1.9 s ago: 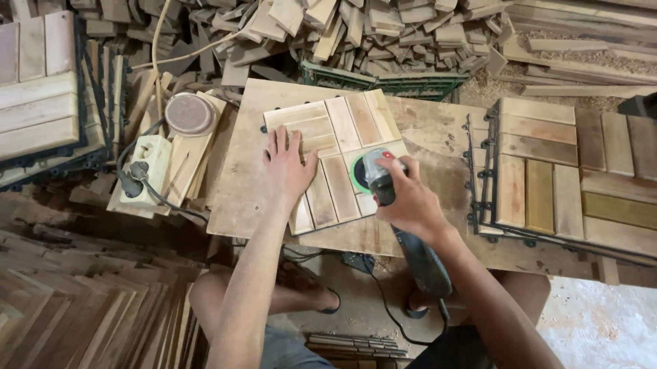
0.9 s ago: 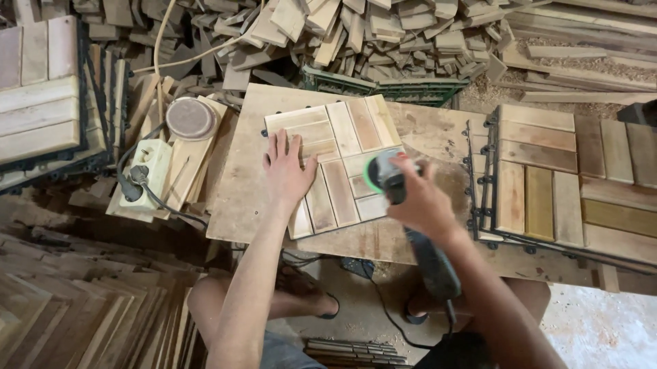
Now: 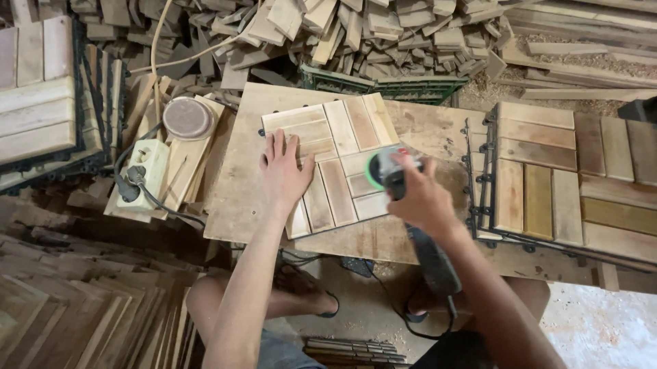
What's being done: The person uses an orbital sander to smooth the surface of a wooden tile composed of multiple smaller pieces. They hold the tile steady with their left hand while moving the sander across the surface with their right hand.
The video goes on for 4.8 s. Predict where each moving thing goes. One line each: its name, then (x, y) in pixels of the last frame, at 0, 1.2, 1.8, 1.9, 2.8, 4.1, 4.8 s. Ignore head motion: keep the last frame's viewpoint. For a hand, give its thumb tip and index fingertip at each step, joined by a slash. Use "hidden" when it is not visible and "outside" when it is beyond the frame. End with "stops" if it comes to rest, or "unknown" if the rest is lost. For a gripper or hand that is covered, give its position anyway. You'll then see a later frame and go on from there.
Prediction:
electric sander with green pad: (414, 218) (431, 216) (422, 212) (433, 206) (408, 202) (411, 198) (413, 199)
right hand: (396, 207)/(397, 162) (416, 203)/(423, 158) (404, 196)/(407, 155) (413, 187)/(420, 146) (385, 182)/(390, 145) (389, 179)/(397, 140) (389, 176)/(397, 142)

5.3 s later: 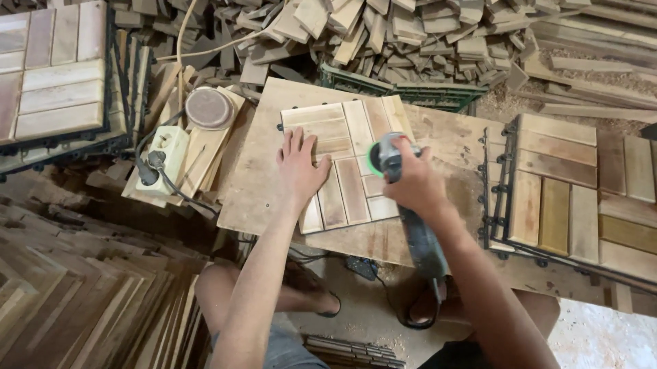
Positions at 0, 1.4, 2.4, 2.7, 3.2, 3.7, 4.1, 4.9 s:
electric sander with green pad: (409, 205) (445, 197) (441, 200) (429, 200) (419, 205) (432, 202) (394, 206) (441, 198)
right hand: (390, 182)/(396, 147) (425, 170)/(439, 135) (416, 176)/(435, 139) (407, 174)/(419, 143) (396, 183)/(403, 147) (410, 176)/(422, 141) (371, 187)/(376, 148) (421, 175)/(434, 139)

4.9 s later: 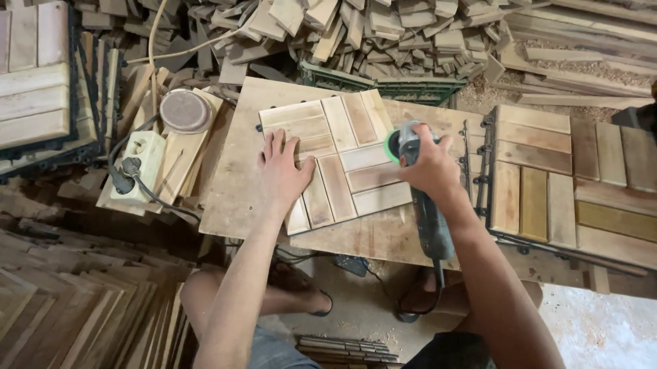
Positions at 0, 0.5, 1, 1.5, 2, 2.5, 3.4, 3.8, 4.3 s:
electric sander with green pad: (424, 192) (384, 198) (418, 191) (443, 204) (447, 200) (386, 227) (403, 236) (438, 223) (401, 234)
left hand: (313, 161)/(298, 141) (314, 160)/(298, 141) (312, 160)/(298, 141) (309, 157)/(296, 141) (308, 156)/(295, 141) (308, 167)/(296, 152) stops
right hand: (404, 169)/(415, 133) (357, 184)/(362, 142) (395, 167)/(405, 133) (426, 180)/(436, 142) (430, 178)/(438, 139) (366, 217)/(352, 171) (376, 218)/(371, 178) (416, 202)/(421, 162) (373, 217)/(367, 178)

